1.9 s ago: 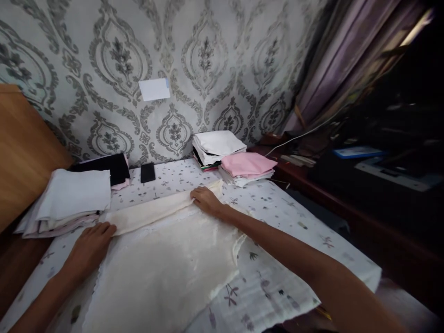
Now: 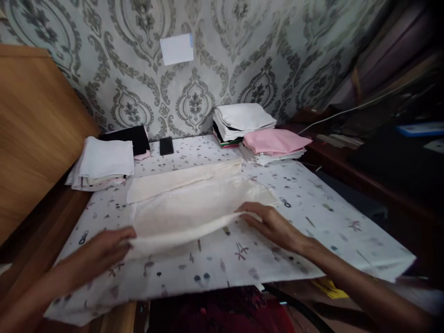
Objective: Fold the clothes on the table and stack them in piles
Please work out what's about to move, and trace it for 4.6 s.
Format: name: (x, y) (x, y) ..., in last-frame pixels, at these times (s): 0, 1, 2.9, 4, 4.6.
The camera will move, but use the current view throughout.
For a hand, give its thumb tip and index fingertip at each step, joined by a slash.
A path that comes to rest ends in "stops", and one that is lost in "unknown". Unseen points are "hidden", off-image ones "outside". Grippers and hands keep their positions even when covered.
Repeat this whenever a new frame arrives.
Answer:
cream sleeveless top: (189, 208) (189, 195) (188, 197) stops
left hand: (130, 244)/(136, 242) (132, 204)/(129, 198) (149, 208)/(154, 200) (155, 205)/(151, 192) (153, 204)/(144, 190)
right hand: (240, 212)/(234, 214) (215, 190)/(221, 195) (266, 188)/(263, 185) (182, 188)/(192, 174) (200, 185)/(210, 171)

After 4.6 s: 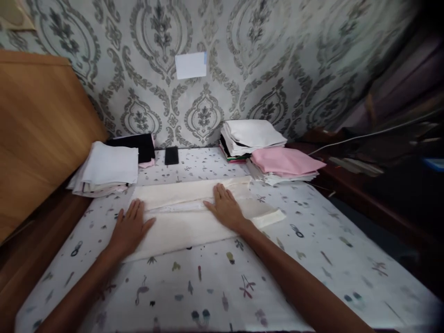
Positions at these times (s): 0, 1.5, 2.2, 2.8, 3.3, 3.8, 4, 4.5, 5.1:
cream sleeveless top: (189, 215) (195, 211) (192, 208) (200, 212) (202, 217) (187, 215) (184, 212) (183, 216) (181, 219)
left hand: (153, 217)/(145, 201) (233, 196)/(227, 184) (235, 206)/(230, 191) (230, 173)/(231, 174) (255, 178)/(250, 175) (210, 166)/(211, 163) (191, 176)/(191, 176) (189, 186)/(188, 184) (196, 198)/(195, 186)
right hand: (205, 201)/(215, 187) (268, 181)/(258, 179) (257, 197)/(257, 183) (296, 212)/(295, 216) (281, 215)/(289, 217) (234, 211)/(229, 200) (199, 225)/(192, 227) (193, 233)/(191, 239) (178, 256)/(181, 223)

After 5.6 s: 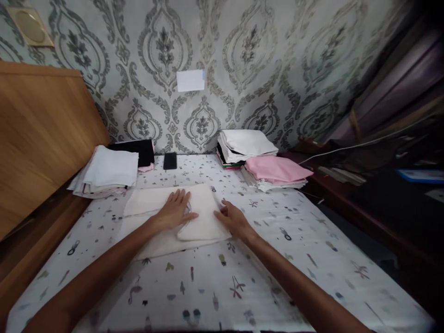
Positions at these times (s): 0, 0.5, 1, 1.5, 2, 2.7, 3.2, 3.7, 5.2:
cream sleeveless top: (184, 220) (187, 221) (173, 226) (161, 215) (165, 213) (173, 216) (168, 217) (168, 220) (171, 227)
left hand: (197, 213)/(189, 193) (212, 225)/(198, 195) (177, 187)/(186, 192) (155, 200)/(157, 198) (153, 193)/(155, 187) (186, 184)/(190, 180) (182, 237)/(191, 219) (191, 249)/(196, 244) (169, 217)/(172, 203)
right hand: (215, 212)/(217, 202) (220, 209)/(216, 199) (190, 206)/(182, 193) (139, 246)/(140, 231) (139, 253)/(137, 237) (146, 256)/(143, 235) (197, 211)/(190, 211) (204, 229)/(196, 226) (186, 225)/(180, 220)

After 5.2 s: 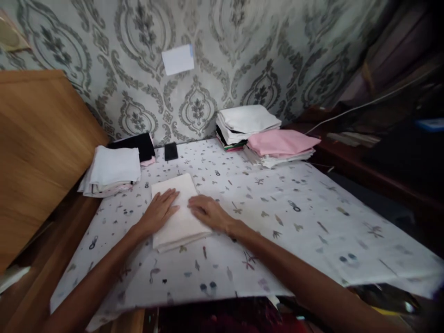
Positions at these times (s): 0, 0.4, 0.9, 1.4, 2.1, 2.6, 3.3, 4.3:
cream sleeveless top: (179, 213) (178, 213) (186, 206) (222, 162) (249, 115) stops
white short-sleeved shirt: (116, 166) (116, 166) (116, 166) (116, 166) (116, 166) (116, 166) (115, 169) (187, 178)
left hand: (177, 204)/(178, 192) (168, 188)/(168, 183) (164, 195)/(165, 193) (200, 159)/(195, 151) (239, 116)/(233, 110) (231, 120)/(224, 120) (134, 169)/(132, 167) (166, 193)/(168, 183)
right hand: (194, 210)/(187, 207) (195, 218)/(199, 203) (211, 195)/(207, 195) (255, 163)/(247, 156) (273, 105)/(274, 105) (254, 109)/(254, 102) (239, 130)/(235, 129) (187, 173)/(181, 171)

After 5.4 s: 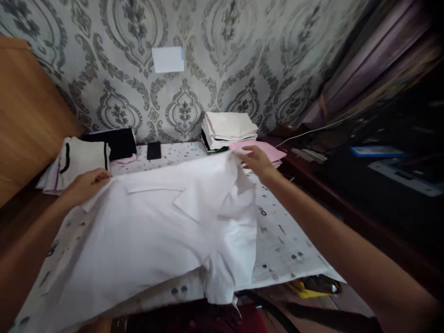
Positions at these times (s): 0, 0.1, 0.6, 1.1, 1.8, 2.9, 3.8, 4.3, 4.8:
white short-sleeved shirt: (163, 236) (161, 236) (157, 243) (167, 228) (169, 220) (177, 217) (176, 212) (175, 214) (175, 215)
left hand: (110, 179)/(110, 178) (115, 193)/(116, 191) (107, 201)/(114, 197) (105, 167)/(106, 171) (181, 182)/(185, 176) (188, 156)/(186, 153) (181, 154)/(180, 154) (178, 151)/(181, 150) (187, 153)/(187, 154)
right hand: (235, 150)/(241, 150) (225, 180)/(225, 171) (211, 202)/(201, 203) unknown

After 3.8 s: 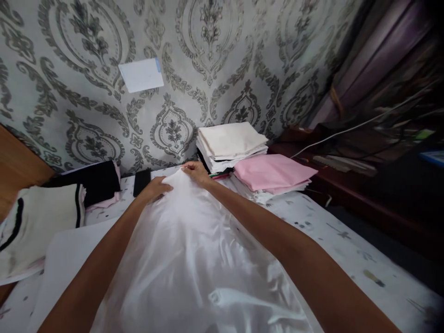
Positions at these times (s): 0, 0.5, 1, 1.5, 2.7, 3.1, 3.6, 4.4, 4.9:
white short-sleeved shirt: (177, 264) (177, 267) (178, 269) (168, 277) (152, 310) outside outside outside outside
left hand: (172, 188)/(171, 186) (167, 184)/(172, 181) (180, 183)/(182, 182) (213, 212)/(217, 203) (263, 268)/(283, 261) (275, 269)/(283, 273) outside/(215, 325) outside outside
right hand: (181, 168)/(180, 169) (195, 173)/(191, 173) (210, 189)/(207, 184) (233, 190)/(223, 185) outside/(299, 289) outside unknown

